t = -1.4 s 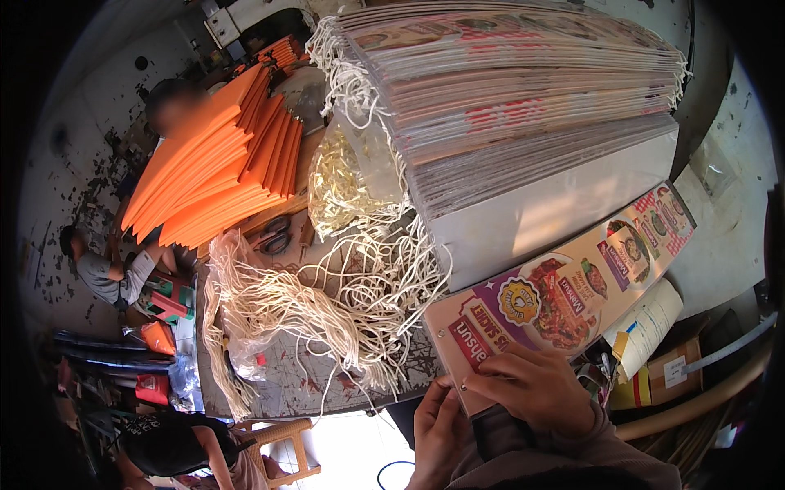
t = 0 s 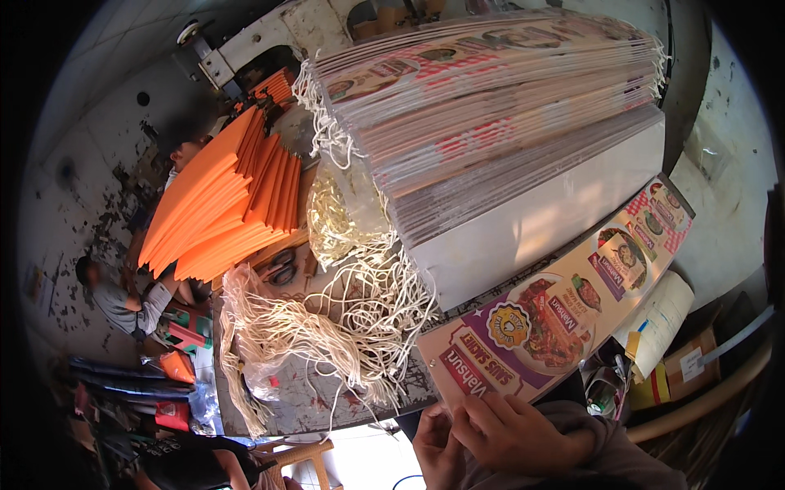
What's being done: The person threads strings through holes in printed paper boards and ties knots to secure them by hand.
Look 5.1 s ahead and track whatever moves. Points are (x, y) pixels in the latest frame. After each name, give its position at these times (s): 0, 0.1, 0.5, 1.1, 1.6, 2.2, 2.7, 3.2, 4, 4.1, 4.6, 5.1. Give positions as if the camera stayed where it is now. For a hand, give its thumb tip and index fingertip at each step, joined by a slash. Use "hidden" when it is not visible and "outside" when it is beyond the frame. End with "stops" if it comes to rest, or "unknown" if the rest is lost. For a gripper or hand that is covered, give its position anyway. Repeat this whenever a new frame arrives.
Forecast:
white string: (448, 413) (443, 412) (441, 419) (407, 426) (432, 411) (523, 398) (545, 366) (478, 418) (478, 420) (477, 421) (425, 412) (442, 426)
left hand: (454, 419)/(454, 407) (449, 419)/(443, 409) (455, 414)/(450, 411) (373, 440)/(368, 433) (421, 394)/(417, 373) (449, 377)/(451, 374) (431, 380)/(448, 371) (443, 380)/(445, 368) (448, 379)/(447, 368) (444, 381)/(442, 371) (412, 419)/(409, 411) (427, 431)/(438, 418)
right hand: (471, 431)/(463, 416) (472, 431)/(462, 415) (473, 432)/(462, 412) (477, 426)/(461, 407) (482, 426)/(464, 410) (601, 374)/(589, 390) (648, 266)/(637, 280) (478, 396)/(461, 373) (462, 388)/(452, 367) (458, 387)/(450, 365) (453, 405)/(443, 376) (448, 421)/(433, 411)

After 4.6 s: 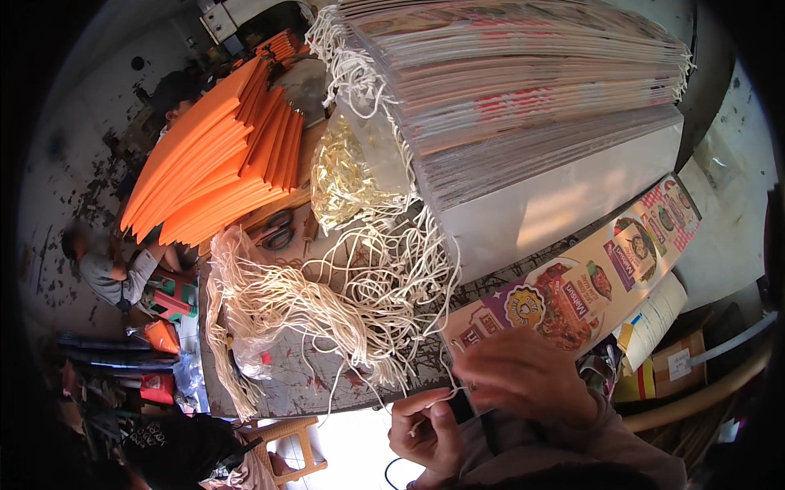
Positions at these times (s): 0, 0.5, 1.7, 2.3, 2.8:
white string: (446, 396) (467, 412) (453, 417) (436, 378) (434, 378)
left hand: (431, 403)/(427, 393) (452, 417)/(459, 401) (386, 461)/(435, 380) (388, 404)/(420, 394) (430, 389)/(433, 383)
right hand: (476, 388)/(472, 355) (473, 406)/(463, 396) (453, 425)/(459, 412) (438, 445)/(428, 438) (439, 386)/(441, 372)

